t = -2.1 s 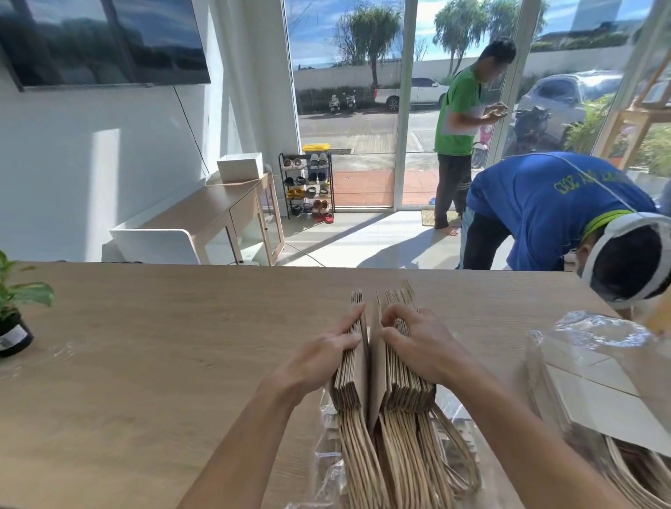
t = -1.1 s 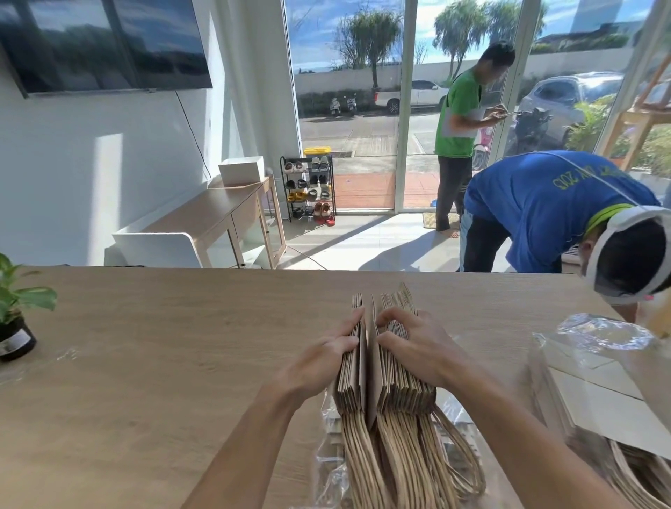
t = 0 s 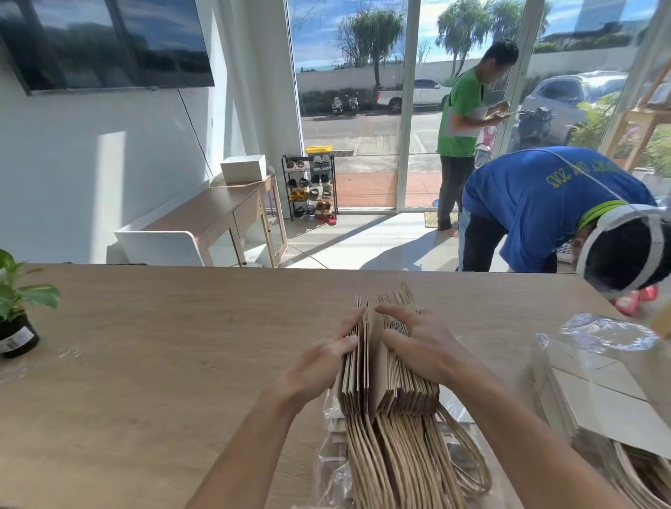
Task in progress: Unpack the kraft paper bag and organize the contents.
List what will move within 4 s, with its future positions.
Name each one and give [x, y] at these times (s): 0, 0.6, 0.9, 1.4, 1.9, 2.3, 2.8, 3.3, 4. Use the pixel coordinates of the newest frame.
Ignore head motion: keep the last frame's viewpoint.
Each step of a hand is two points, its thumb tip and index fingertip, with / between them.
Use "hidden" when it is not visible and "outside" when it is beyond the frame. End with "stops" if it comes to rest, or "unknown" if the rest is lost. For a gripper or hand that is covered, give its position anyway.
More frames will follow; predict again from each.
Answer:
stack of small kraft paper bags: [387, 375] [387, 378] [388, 377] [388, 379] [388, 381] [393, 375] [393, 373] [395, 370] [403, 339]
left hand: [353, 334]/[365, 304] [352, 335]/[363, 306] [352, 335]/[364, 306] [350, 329]/[360, 299] [348, 333]/[358, 303] [356, 369]/[357, 311] [361, 365]/[410, 292] [365, 352]/[399, 327] [403, 365]/[394, 323]
right hand: [381, 329]/[370, 304] [376, 334]/[369, 310] [372, 332]/[363, 324] [376, 337]/[364, 304] [357, 351]/[363, 326] [365, 343]/[395, 284] [412, 309]/[390, 331] [434, 382]/[427, 399] [414, 331]/[429, 286]

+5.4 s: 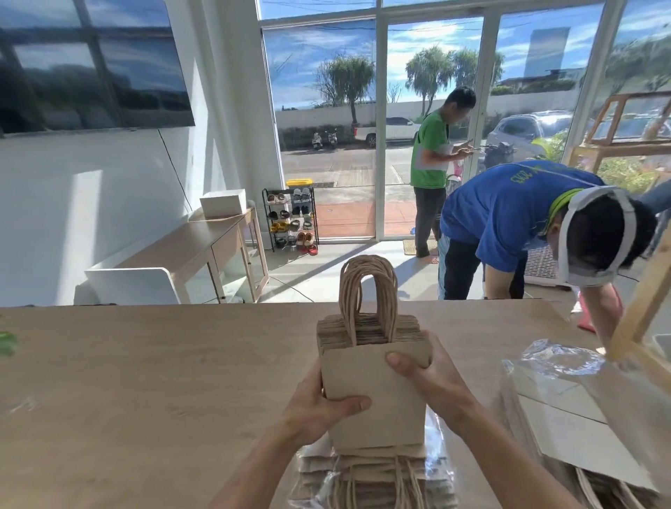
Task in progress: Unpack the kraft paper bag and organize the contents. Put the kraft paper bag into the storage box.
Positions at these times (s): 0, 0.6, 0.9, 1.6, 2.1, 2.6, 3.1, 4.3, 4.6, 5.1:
stack of small kraft paper bags: [373, 378] [381, 378] [379, 379] [458, 389] outside hidden hidden outside outside outside
left hand: [372, 408]/[351, 366] [373, 393]/[361, 361] [375, 392]/[369, 359] [412, 334]/[439, 347] outside unknown
right hand: [387, 363]/[396, 334] [407, 382]/[411, 305] [401, 377]/[421, 298] [500, 357]/[483, 355] outside unknown

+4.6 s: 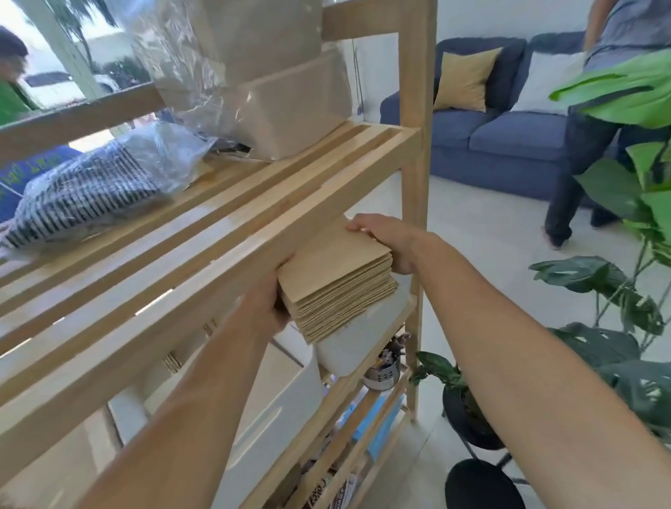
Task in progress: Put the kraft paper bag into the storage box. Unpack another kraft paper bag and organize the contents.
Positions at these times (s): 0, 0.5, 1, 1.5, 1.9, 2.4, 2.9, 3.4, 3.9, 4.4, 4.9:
stack of small kraft paper bags: [333, 275] [338, 259] [334, 263] [336, 267] [333, 269] [333, 269] [333, 269] hidden hidden hidden hidden
left hand: [296, 250]/[306, 260] [324, 260]/[319, 267] [326, 270]/[283, 254] [335, 281]/[313, 246] [321, 283]/[305, 255] [220, 437]/[240, 396] outside unknown
right hand: [342, 226]/[344, 241] [362, 242]/[359, 238] [370, 267]/[349, 247] [362, 266]/[359, 257] [358, 266]/[356, 239] [319, 370]/[323, 315] outside outside outside outside outside

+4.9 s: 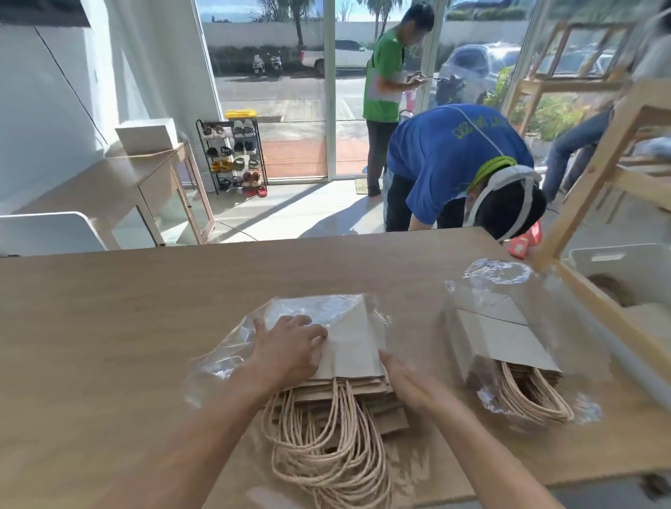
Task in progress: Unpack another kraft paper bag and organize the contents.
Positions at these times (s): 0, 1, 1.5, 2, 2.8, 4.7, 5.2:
stack of large kraft paper bags: [333, 357] [316, 356] [314, 362] [330, 377] [319, 377] hidden hidden
large clear plastic wrapper: [283, 341] [267, 338] [258, 341] [271, 348] [262, 361] hidden hidden
left hand: [322, 339]/[328, 330] [300, 344]/[312, 330] [290, 331]/[297, 306] [292, 335]/[305, 324] [266, 334]/[267, 343] unknown
right hand: [380, 346]/[375, 357] [330, 351]/[335, 367] [328, 366]/[326, 374] [360, 382]/[353, 379] [351, 380]/[348, 370] unknown

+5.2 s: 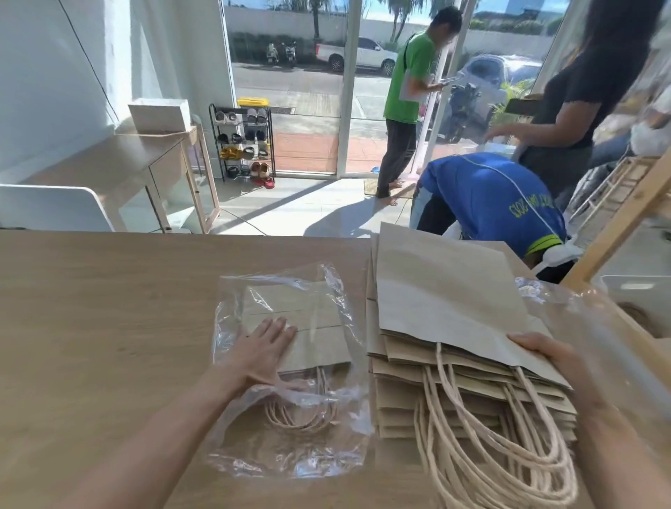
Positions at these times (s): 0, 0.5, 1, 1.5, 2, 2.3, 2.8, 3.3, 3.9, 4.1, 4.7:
stack of large kraft paper bags: hidden [431, 313] [370, 324] [336, 332] [279, 325] [286, 328] [293, 331] stops
large clear plastic wrapper: hidden [289, 369] [291, 394] stops

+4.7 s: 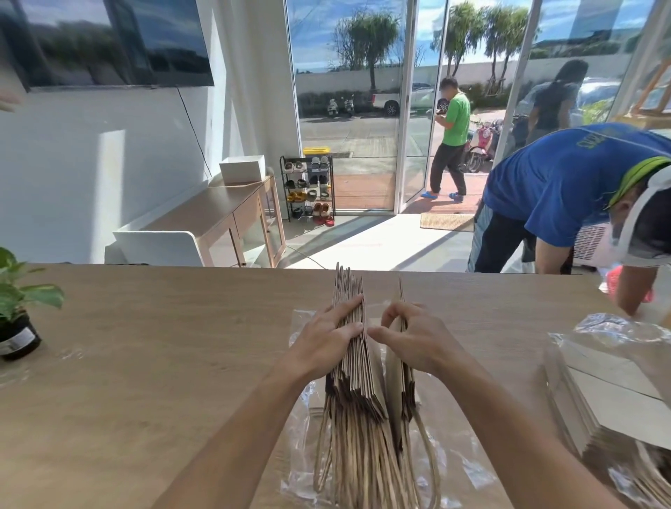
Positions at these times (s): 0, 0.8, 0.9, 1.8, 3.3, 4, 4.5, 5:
right hand: [368, 326]/[381, 327] [366, 326]/[378, 331] [367, 327]/[377, 328] [374, 329]/[381, 327] [380, 329]/[368, 326] [366, 342]/[378, 330] [359, 343]/[378, 338] [381, 335]/[362, 321]

